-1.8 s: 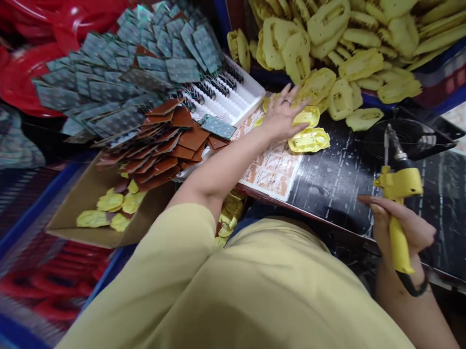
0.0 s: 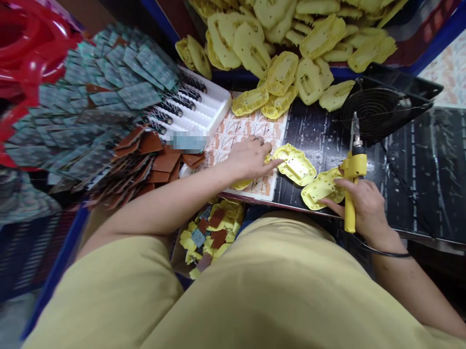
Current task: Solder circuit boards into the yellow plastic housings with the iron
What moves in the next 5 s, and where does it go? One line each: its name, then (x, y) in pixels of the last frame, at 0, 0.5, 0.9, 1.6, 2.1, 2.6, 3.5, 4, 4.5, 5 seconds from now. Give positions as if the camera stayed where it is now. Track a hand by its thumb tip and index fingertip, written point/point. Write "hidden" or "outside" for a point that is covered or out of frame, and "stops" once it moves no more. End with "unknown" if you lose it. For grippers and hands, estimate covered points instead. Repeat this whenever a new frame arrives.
yellow soldering iron: (353, 177) (352, 176) (356, 178) (337, 170) (333, 177) (327, 175) (378, 228) (360, 219) (362, 218) (373, 218)
yellow plastic housing: (324, 189) (320, 190) (324, 192) (301, 187) stops
yellow plastic housing: (295, 165) (310, 161) (310, 162) (289, 157) stops
yellow plastic housing: (248, 177) (282, 149) (284, 139) (275, 134) stops
brown and green circuit board: hidden hidden hidden hidden (183, 133) (220, 157) (246, 187) (257, 200) stops
left hand: (280, 158)/(267, 150) (307, 131)/(312, 120) (302, 169)/(312, 150) (200, 130)/(193, 125) (166, 89)/(163, 106) (261, 137)/(255, 141) (286, 183)/(291, 183) stops
right hand: (323, 196)/(332, 182) (320, 198)/(332, 183) (327, 202)/(332, 184) (313, 186)/(317, 171) (311, 198)/(311, 180) (306, 193)/(306, 181) (358, 226)/(373, 216) (342, 223)/(351, 225) (351, 223)/(355, 224) (362, 222)/(366, 213)

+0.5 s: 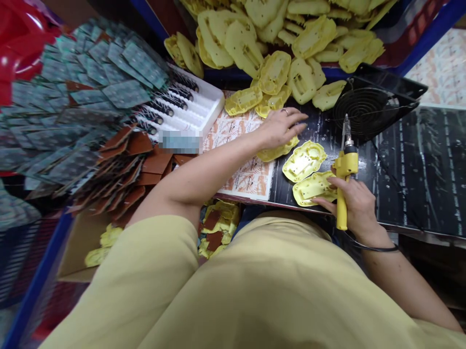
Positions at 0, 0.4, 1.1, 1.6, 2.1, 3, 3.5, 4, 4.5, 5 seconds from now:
yellow soldering iron: (345, 174) (350, 176) (331, 168) (327, 175) (321, 174) (372, 224) (354, 216) (356, 215) (367, 214) (364, 220)
yellow plastic housing: (315, 189) (319, 190) (297, 186) stops
yellow plastic housing: (304, 161) (305, 162) (285, 157) stops
yellow plastic housing: (277, 149) (279, 139) (270, 135) stops
brown and green circuit board: hidden hidden hidden (175, 134) (214, 159) (242, 188) (253, 200) (253, 201) (253, 201) hidden
left hand: (301, 131)/(306, 120) (298, 168)/(306, 150) (193, 132)/(186, 126) (156, 89)/(153, 107) (255, 137)/(250, 141) (282, 182)/(287, 183) (280, 183)/(285, 184) (280, 182)/(285, 184) (280, 182)/(284, 184) (284, 182)/(287, 182)
right hand: (316, 197)/(326, 182) (322, 200)/(327, 183) (308, 185)/(312, 170) (307, 197)/(306, 179) (302, 192)/(302, 181) (353, 223)/(366, 212) (337, 220)/(346, 222) (346, 220)/(350, 221) (357, 218)/(360, 209) (348, 224)/(359, 218)

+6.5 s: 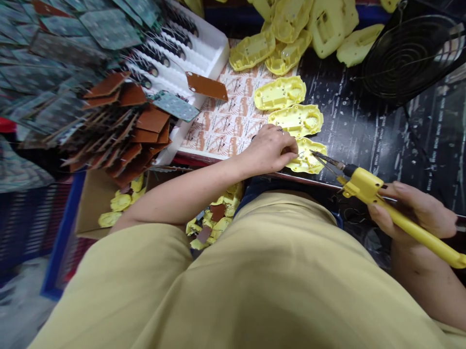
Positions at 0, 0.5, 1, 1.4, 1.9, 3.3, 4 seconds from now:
yellow soldering iron: (379, 197) (371, 158) (362, 114) (335, 101) (349, 102) (359, 116) (341, 91)
brown and green circuit board: (208, 86) (208, 86) (220, 32) (299, 113) (309, 111) (316, 117) (243, 132)
left hand: (291, 156)/(293, 159) (264, 130)/(267, 135) (202, 48)/(208, 54) (258, 99)/(267, 99) (284, 128)/(278, 119) (276, 104)/(281, 82) (284, 112)/(280, 111)

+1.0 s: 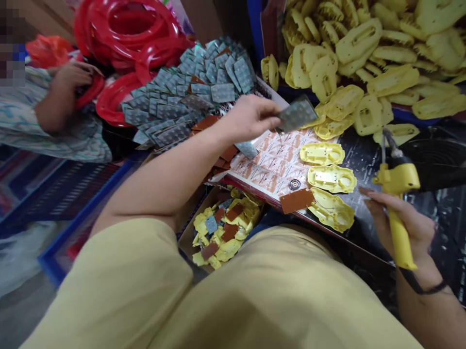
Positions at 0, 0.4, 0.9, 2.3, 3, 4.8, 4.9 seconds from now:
yellow soldering iron: (398, 194) (376, 179) (388, 183) (395, 194) (378, 166) hidden (413, 254)
brown and green circuit board: (297, 114) (343, 179) (352, 179) (355, 183) (289, 176) hidden hidden
left hand: (281, 119)/(281, 120) (312, 158)/(316, 159) (322, 180)/(318, 170) (331, 171)/(330, 151) (326, 169)/(323, 168) (330, 186)/(330, 190) (330, 186)/(330, 190)
right hand: (353, 200)/(360, 192) (343, 185)/(347, 177) (347, 190)/(359, 180) (359, 192)/(370, 184) (342, 186)/(353, 171) unknown

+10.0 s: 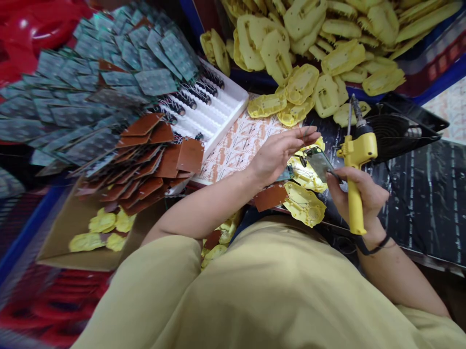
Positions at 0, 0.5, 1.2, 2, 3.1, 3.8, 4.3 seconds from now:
yellow soldering iron: (357, 165) (360, 139) (382, 164) (363, 177) (370, 178) (369, 188) (359, 188)
brown and green circuit board: (321, 165) (266, 149) hidden hidden hidden hidden hidden
left hand: (303, 137)/(323, 130) (303, 134)/(305, 135) (304, 147)/(306, 149) (300, 147)/(304, 150) (302, 147)/(305, 149) (304, 147)/(307, 150) (301, 154)/(302, 156)
right hand: (328, 172)/(329, 173) (324, 158)/(332, 146) (357, 181)/(363, 158) (348, 184)/(355, 181) (353, 185)/(364, 181) (355, 188)/(364, 185) (343, 191)/(351, 190)

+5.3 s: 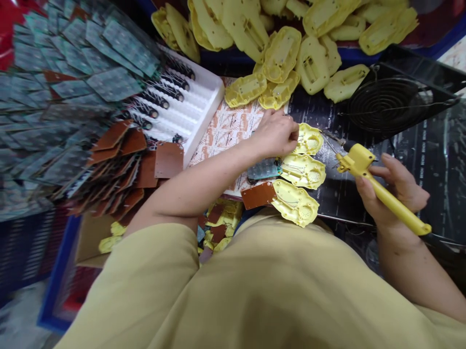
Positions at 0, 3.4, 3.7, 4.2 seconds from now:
yellow soldering iron: (369, 174) hidden (402, 183) (438, 202)
yellow plastic housing: (278, 91) (278, 91) (278, 91) (280, 110)
left hand: (292, 143)/(296, 141) (209, 199)/(204, 194) (243, 219)/(251, 218) (290, 98)/(282, 73)

